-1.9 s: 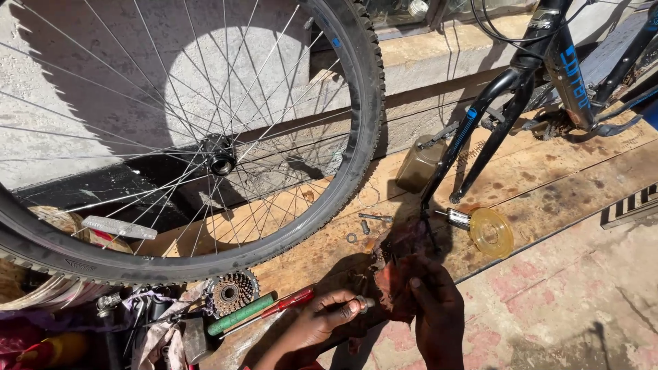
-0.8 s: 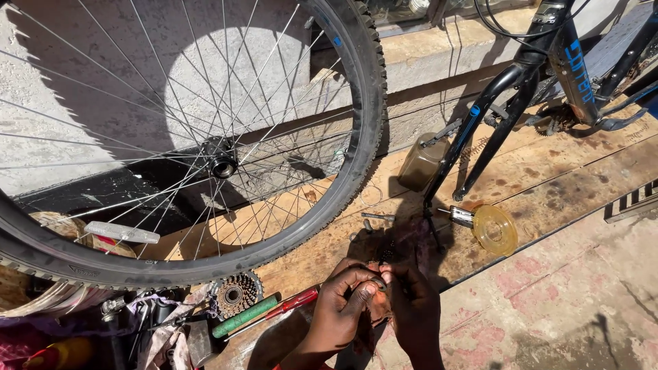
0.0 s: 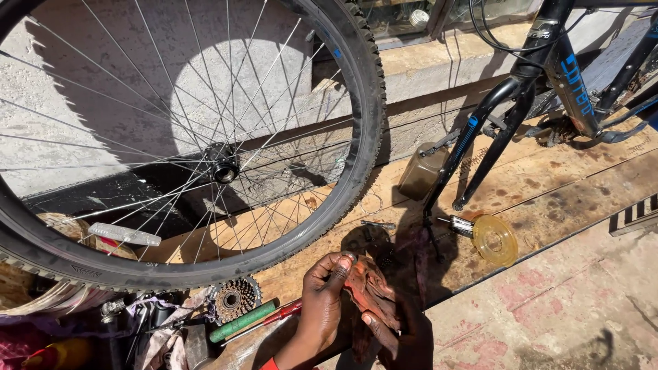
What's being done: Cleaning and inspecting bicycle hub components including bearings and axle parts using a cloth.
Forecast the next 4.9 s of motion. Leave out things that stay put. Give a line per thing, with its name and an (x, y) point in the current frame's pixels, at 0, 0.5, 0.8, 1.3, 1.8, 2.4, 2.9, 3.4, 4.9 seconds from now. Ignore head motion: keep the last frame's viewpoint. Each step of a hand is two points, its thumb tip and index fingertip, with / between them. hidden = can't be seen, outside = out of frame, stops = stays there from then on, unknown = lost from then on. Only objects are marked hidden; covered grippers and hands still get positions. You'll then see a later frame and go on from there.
small metal hub ring: (350, 259) (368, 278) (369, 272) (362, 269) (364, 273) (369, 275) (374, 285) (370, 282) hidden
reddish-orange rag: (370, 291) (379, 287) (376, 286) (375, 300) (368, 309) stops
left hand: (349, 260)/(354, 261) (371, 281)/(380, 282) (368, 276)/(376, 280) (356, 268)/(365, 272) (357, 273)/(364, 274) (363, 278)/(369, 281) (371, 285)/(374, 288) (365, 281)/(372, 288) (339, 307)/(349, 309)
right hand: (368, 315)/(381, 288) (373, 297)/(392, 284) (383, 281)/(386, 272) (387, 283)/(386, 275) (375, 284)/(379, 282) (374, 284)/(380, 276) (382, 281)/(384, 292) (379, 285)/(377, 286) (377, 299)/(381, 310)

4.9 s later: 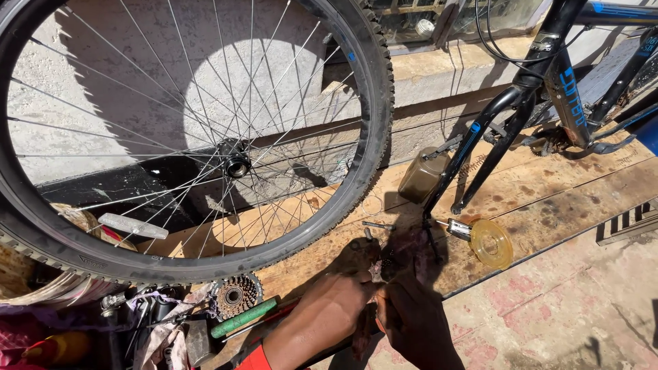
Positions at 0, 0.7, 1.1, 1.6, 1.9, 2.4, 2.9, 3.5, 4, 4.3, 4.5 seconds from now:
small metal hub ring: hidden hidden (380, 288) (376, 297) (371, 297) (370, 299) hidden hidden hidden hidden hidden
reddish-orange rag: (378, 306) (375, 314) (380, 320) (384, 325) (373, 326) (374, 317) (376, 304) (360, 302) (363, 291) (368, 283) (367, 283)
left hand: (346, 303)/(355, 305) (340, 302)/(346, 315) (378, 284)/(373, 293) (369, 299)/(367, 285) (347, 309)/(367, 306) (364, 287)/(369, 306) (368, 290)/(368, 310) (343, 299)/(356, 295) (353, 287)/(347, 301) (365, 291)/(357, 297) (367, 293)/(354, 297)
right hand: (384, 295)/(388, 305) (378, 295)/(387, 303) (392, 288)/(391, 293) (386, 295)/(387, 301) (382, 299)/(381, 300) (382, 304)/(380, 302) (392, 285)/(390, 280) (350, 302)/(355, 283) (357, 289)/(353, 286) (370, 279)/(360, 281) (371, 277)/(361, 285)

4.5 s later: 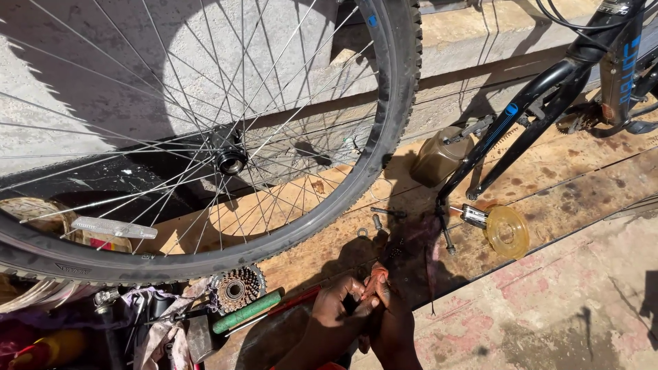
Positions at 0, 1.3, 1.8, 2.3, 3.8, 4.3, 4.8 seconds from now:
reddish-orange rag: (376, 282) (453, 340) (363, 336) hidden (440, 329) (531, 192) (501, 189)
whitish cloth: (164, 331) (164, 331) (164, 331) (164, 331) (171, 334) (166, 341) (161, 346)
red-handled screwdriver: (286, 305) (286, 305) (286, 305) (286, 305) (286, 305) (286, 305) (278, 320)
left hand: (379, 299)/(363, 303) (384, 296)/(371, 303) (370, 333)/(374, 333) (337, 364)/outside (188, 335)/(172, 318) (139, 339)/(144, 354) (119, 325)/(129, 348)
right hand: (381, 275)/(369, 283) (488, 335)/(479, 327) (376, 362)/(363, 324) (378, 312)/(391, 285) (441, 326)/(441, 336) (574, 201)/(533, 202) (297, 335)/(302, 313)

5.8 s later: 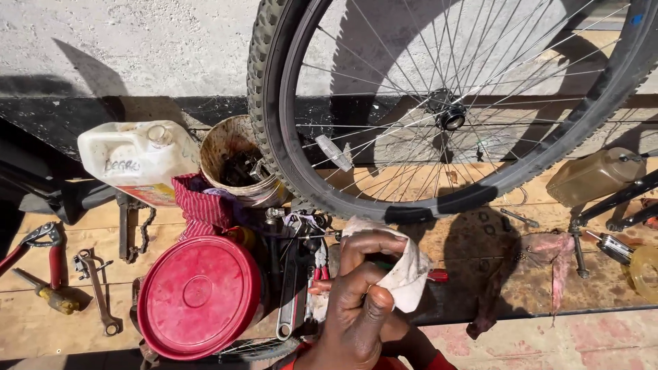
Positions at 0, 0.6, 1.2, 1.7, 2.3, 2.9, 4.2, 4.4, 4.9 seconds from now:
whitish cloth: (401, 269) (380, 263) (397, 264) (438, 244) (446, 258) (488, 236) (421, 246) (431, 254) (482, 248)
left hand: (380, 293)/(400, 299) (396, 277)/(395, 296) (365, 227)/(369, 226) (447, 249)/(447, 257) (421, 214)/(438, 242) (479, 276)/(483, 258) (422, 216)/(430, 228) (427, 238)/(454, 250) (497, 299)/(501, 279)
right hand: (366, 299)/(376, 268) (406, 285)/(394, 258) (464, 288)/(443, 259) (467, 275)/(460, 221) (582, 293)/(512, 229) (503, 255)/(500, 207) (455, 287)/(452, 250) (452, 288)/(437, 240) (494, 240)/(476, 266)

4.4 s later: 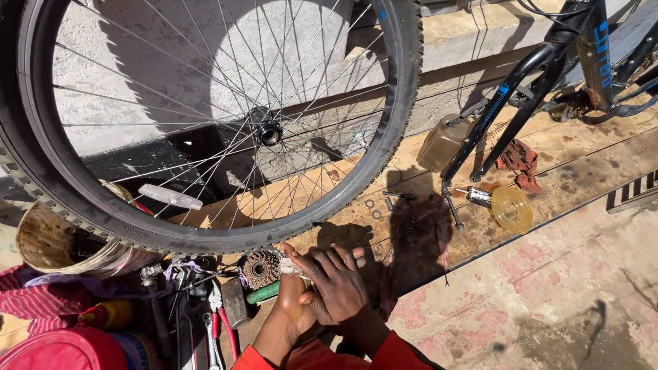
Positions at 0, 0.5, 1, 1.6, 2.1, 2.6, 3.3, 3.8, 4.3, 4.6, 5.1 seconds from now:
whitish cloth: (293, 267) (350, 242) (335, 288) (333, 256) (318, 271) (351, 260) (335, 283) (325, 293) (330, 303) (338, 293) (317, 271)
left hand: (296, 250)/(333, 250) (353, 292)/(365, 267) (332, 263)/(338, 277) (326, 253)/(331, 251) (289, 242)/(314, 262) (336, 293)/(346, 302) (322, 300)/(330, 288) (304, 285)/(309, 279) (313, 312)/(319, 309) (310, 321)/(319, 321) (256, 333)/(261, 353)
right hand: (303, 299)/(292, 253) (360, 230)/(354, 258) (364, 277)/(344, 275) (329, 307)/(336, 251) (358, 294)/(348, 263) (356, 261)/(356, 258) (324, 288)/(322, 281) (309, 289)/(320, 299) (301, 296)/(298, 294) (325, 271)/(323, 290) (296, 280)/(304, 255)

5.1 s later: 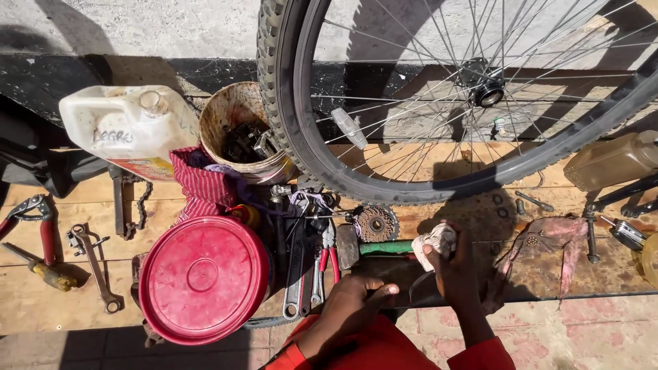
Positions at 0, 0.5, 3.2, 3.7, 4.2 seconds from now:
whitish cloth: (434, 245) (401, 245) (403, 228) stops
left hand: (396, 286)/(386, 303) (295, 285)/(302, 273) unknown
right hand: (428, 249)/(442, 227) (394, 227)/(398, 224) (280, 201)/(280, 210) (284, 203)/(272, 197) (295, 222)/(271, 198)

